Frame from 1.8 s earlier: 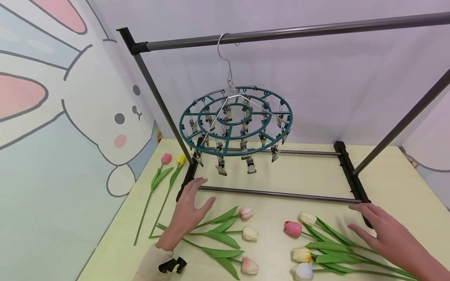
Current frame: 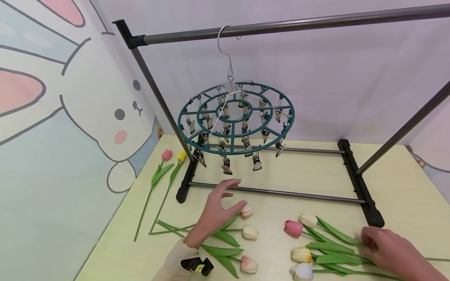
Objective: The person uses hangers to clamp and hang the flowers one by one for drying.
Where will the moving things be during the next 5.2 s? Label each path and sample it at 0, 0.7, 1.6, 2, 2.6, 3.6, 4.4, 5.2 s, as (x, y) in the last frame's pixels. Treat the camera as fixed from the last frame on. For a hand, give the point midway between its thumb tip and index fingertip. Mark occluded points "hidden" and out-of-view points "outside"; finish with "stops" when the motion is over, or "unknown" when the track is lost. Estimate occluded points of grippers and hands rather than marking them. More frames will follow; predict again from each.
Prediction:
cream white tulip: (359, 244) (359, 232) (360, 224) (357, 218) (351, 215) (333, 204) (318, 203) (308, 200)
left hand: (243, 194) (253, 193) (262, 194) (269, 194) (286, 195) (315, 202) (323, 206) (315, 202)
right hand: (367, 251) (374, 243) (381, 234) (378, 226) (370, 222) (346, 212) (326, 204) (321, 201)

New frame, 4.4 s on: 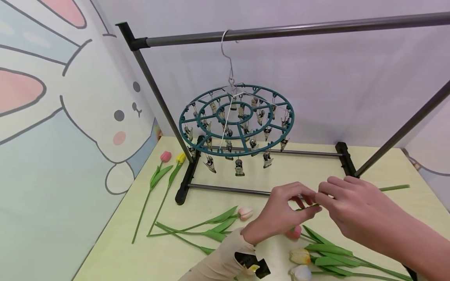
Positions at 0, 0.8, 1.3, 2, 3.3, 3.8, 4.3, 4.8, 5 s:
cream white tulip: (320, 205) (311, 201) (297, 190) (277, 187) (261, 176) (256, 173) (254, 170) (251, 168) (249, 168)
left hand: (323, 207) (316, 203) (302, 195) (282, 190) (266, 180) (261, 177) (257, 172) (254, 170) (253, 169)
right hand: (328, 205) (323, 203) (322, 195) (309, 178) (270, 161) (267, 161) (267, 162) stops

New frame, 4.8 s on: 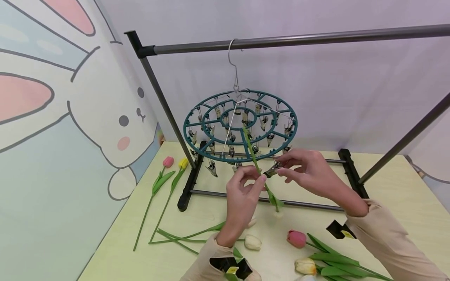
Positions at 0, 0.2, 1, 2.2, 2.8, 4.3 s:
cream white tulip: (261, 174) (259, 173) (255, 166) (257, 163) (257, 168) (264, 163)
right hand: (278, 169) (279, 169) (285, 173) (283, 169) (283, 166) (307, 175)

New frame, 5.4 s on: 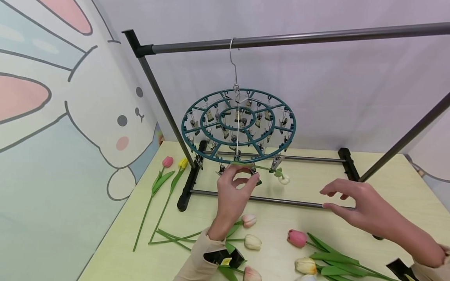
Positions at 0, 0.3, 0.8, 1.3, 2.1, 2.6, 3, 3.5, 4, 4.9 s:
deep pink tulip: (346, 260) (346, 260) (346, 260) (346, 260) (346, 260) (346, 260) (350, 252) (352, 246) (353, 241) (349, 224)
right hand: (327, 205) (332, 212) (342, 224) (348, 242) (365, 264) (373, 273) (380, 268) (383, 258) (389, 250) (395, 229)

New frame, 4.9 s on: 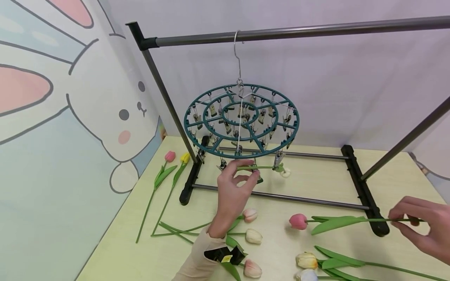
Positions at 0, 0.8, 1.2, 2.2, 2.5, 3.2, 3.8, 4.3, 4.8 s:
deep pink tulip: (356, 220) (355, 212) (347, 207) (325, 199) (320, 198) (298, 199) (287, 200) (281, 199) (271, 192)
left hand: (257, 169) (257, 170) (256, 173) (268, 184) (277, 187) (297, 194) (294, 197) (290, 197) (276, 193)
right hand: (398, 227) (392, 219) (378, 213) (345, 203) (339, 198) (311, 199) (300, 200) unknown

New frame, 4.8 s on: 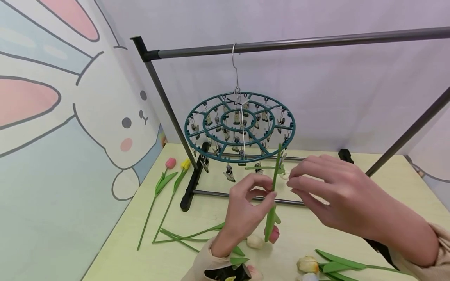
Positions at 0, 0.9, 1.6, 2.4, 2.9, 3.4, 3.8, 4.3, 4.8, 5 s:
deep pink tulip: (273, 192) (257, 187) (251, 187) (252, 184) (253, 184) (253, 184) (253, 184) (254, 183) stops
left hand: (278, 193) (258, 185) (252, 183) (253, 180) unknown

